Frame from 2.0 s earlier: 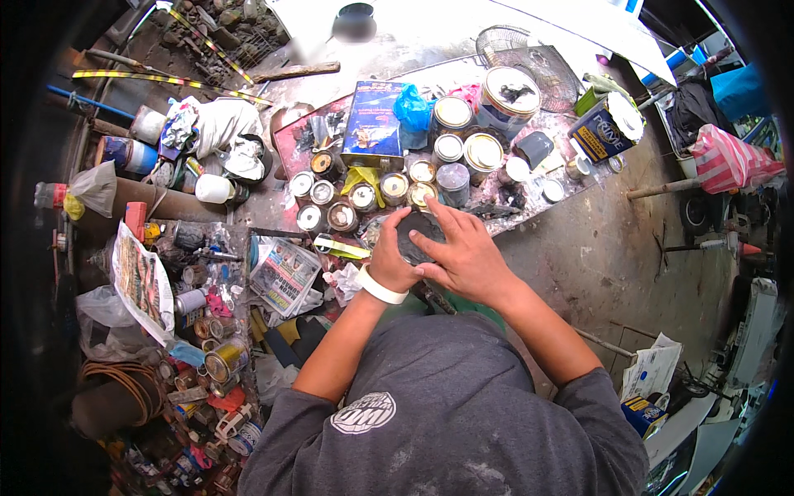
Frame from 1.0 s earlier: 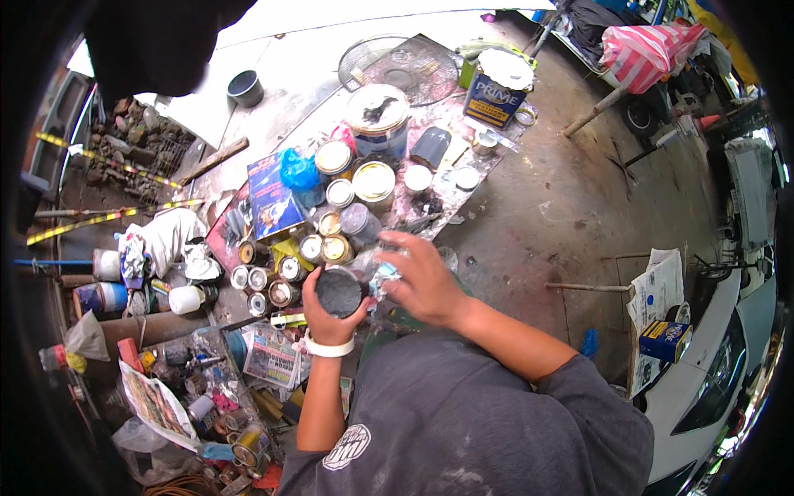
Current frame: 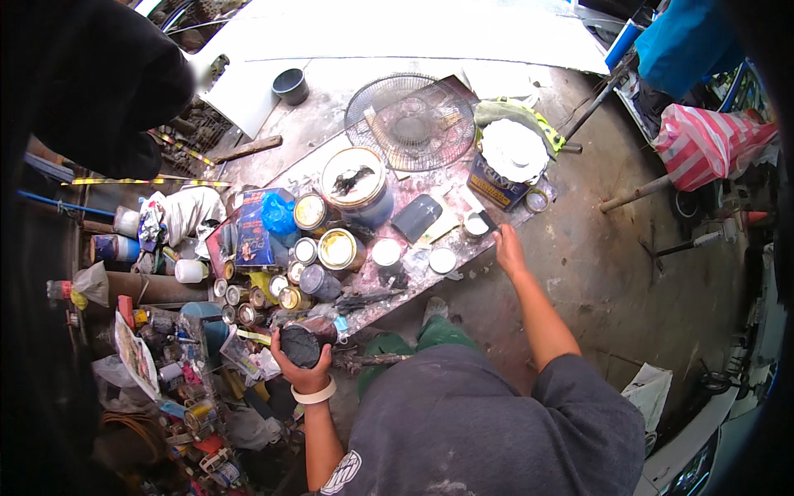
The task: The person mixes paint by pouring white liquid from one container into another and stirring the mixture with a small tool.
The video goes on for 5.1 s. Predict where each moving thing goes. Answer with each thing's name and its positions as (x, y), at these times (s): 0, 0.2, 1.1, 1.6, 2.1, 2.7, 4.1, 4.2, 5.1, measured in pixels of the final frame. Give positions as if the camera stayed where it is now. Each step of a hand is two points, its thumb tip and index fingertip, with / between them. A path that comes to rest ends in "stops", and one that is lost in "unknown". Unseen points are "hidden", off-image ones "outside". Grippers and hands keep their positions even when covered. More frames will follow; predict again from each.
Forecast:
clear cup with dark strainer top: (301, 345) (303, 346) (315, 349) (321, 339) (337, 334) (457, 284) (474, 312) (474, 312) (476, 319)
small white paint can with crusted rim: (476, 224) (476, 224) (476, 224) (476, 224) (477, 232) (531, 286) (498, 328) (498, 329) (505, 344)
flat scraper with dark handle: (478, 208) (478, 193) (539, 170) hidden hidden hidden hidden hidden hidden
left hand: (326, 347)/(276, 331) (328, 345)/(278, 330) (341, 348)/(289, 337) (347, 342)/(294, 325) (365, 340)/(313, 313) (472, 305)/(449, 252) (488, 333)/(471, 274) (489, 334)/(471, 275) (490, 341)/(476, 284)
right hand: (492, 232)/(496, 231) (503, 215)/(502, 214) (542, 162)/(544, 158) (474, 241)/(497, 226) (465, 243)/(490, 224) (525, 313)/(550, 253) (528, 349)/(525, 288) (528, 350)/(525, 289) (537, 362)/(535, 304)

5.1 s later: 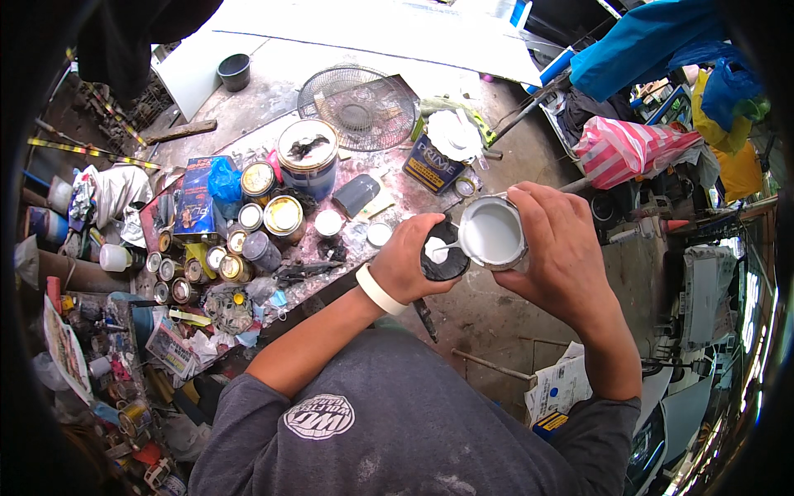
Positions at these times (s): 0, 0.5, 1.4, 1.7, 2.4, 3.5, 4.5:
clear cup with dark strainer top: (442, 252) (442, 253) (442, 255) (444, 253) hidden (426, 247) (340, 271)
small white paint can with crusted rim: (493, 232) (495, 234) (500, 237) (503, 236) (507, 236) (492, 236) (420, 201)

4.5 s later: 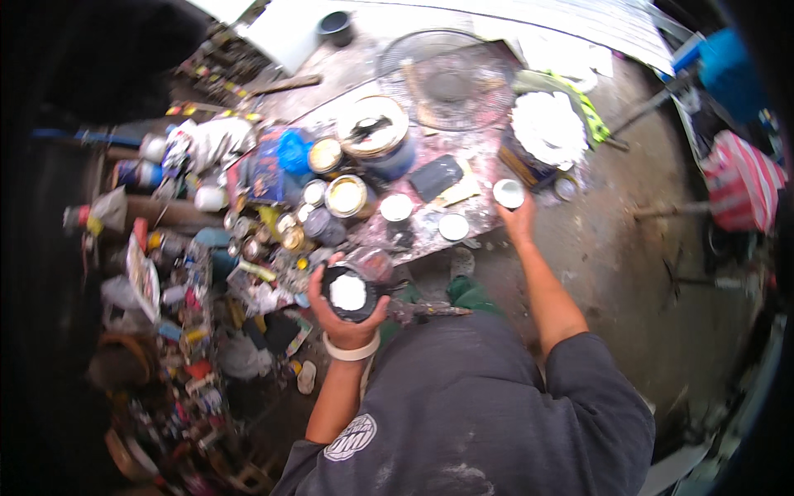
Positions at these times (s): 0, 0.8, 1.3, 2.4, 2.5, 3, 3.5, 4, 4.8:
clear cup with dark strainer top: (352, 290) (346, 324) (344, 334) (343, 326) (342, 326) (344, 314) (347, 301) (351, 265) (367, 236)
small white paint can with dark metal rim: (396, 210) (396, 210) (396, 210) (396, 210) (396, 210) (392, 216) (400, 216) (382, 229) (281, 273)
left hand: (386, 300)/(318, 270) (378, 319)/(314, 312) (374, 327)/(313, 327) (376, 321)/(313, 316) (374, 321)/(312, 315) unknown
right hand: (493, 206)/(513, 189) (492, 227)/(511, 200) (401, 224)/(391, 202) (422, 221)/(399, 196) (418, 225)/(398, 197) (409, 230)/(397, 196) (420, 231)/(412, 186) (429, 235)/(412, 174) (404, 259)/(298, 192)

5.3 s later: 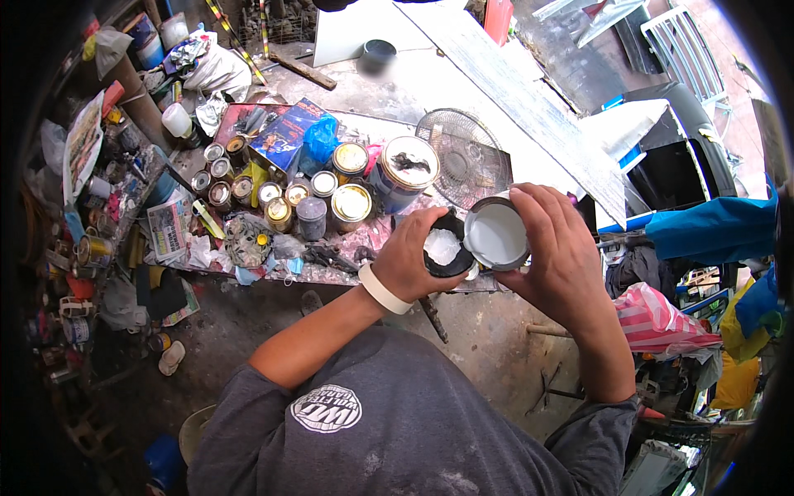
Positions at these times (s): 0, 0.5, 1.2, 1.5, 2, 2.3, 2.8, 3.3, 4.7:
clear cup with dark strainer top: (442, 248) (445, 254) (444, 269) (461, 283) (492, 303) (503, 305) (495, 300) (489, 299) (489, 307)
small white paint can with dark metal rim: (498, 234) (503, 241) (511, 258) (528, 281) (560, 310) (570, 313) (570, 304) (564, 304) (561, 312)
right hand: (505, 271)/(515, 193) (509, 275)/(522, 198) (519, 290)/(536, 218) (529, 310)/(553, 246) (553, 340)/(588, 279) (563, 339)/(600, 283) (566, 328)/(602, 273) (560, 332)/(599, 273) (546, 339)/(593, 281)

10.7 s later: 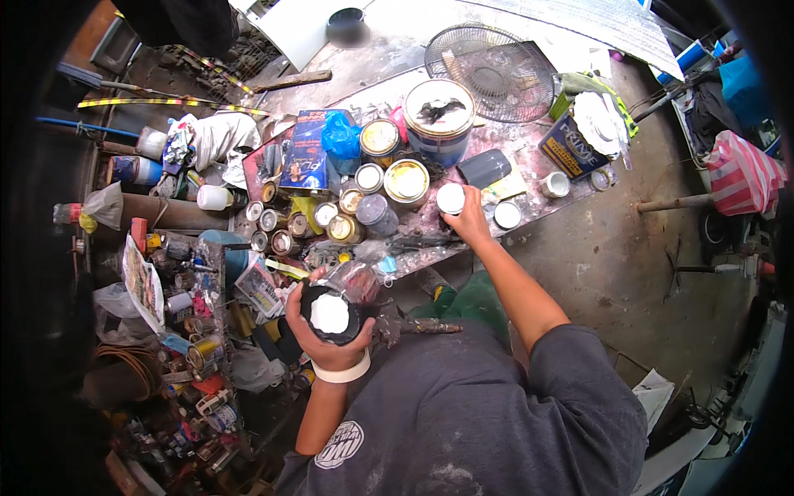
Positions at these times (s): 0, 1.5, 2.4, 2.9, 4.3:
clear cup with dark strainer top: (334, 310) (444, 246) (505, 249) (374, 293) (370, 243)
left hand: (376, 318)/(297, 283) (473, 252)/(416, 220) (529, 247)/(478, 234) (396, 282)/(345, 291) (389, 241)/(345, 241)
right hand: (446, 213)/(463, 185) (540, 261)/(544, 245) (560, 252)/(557, 245) (501, 252)/(497, 243) (382, 243)/(382, 229)

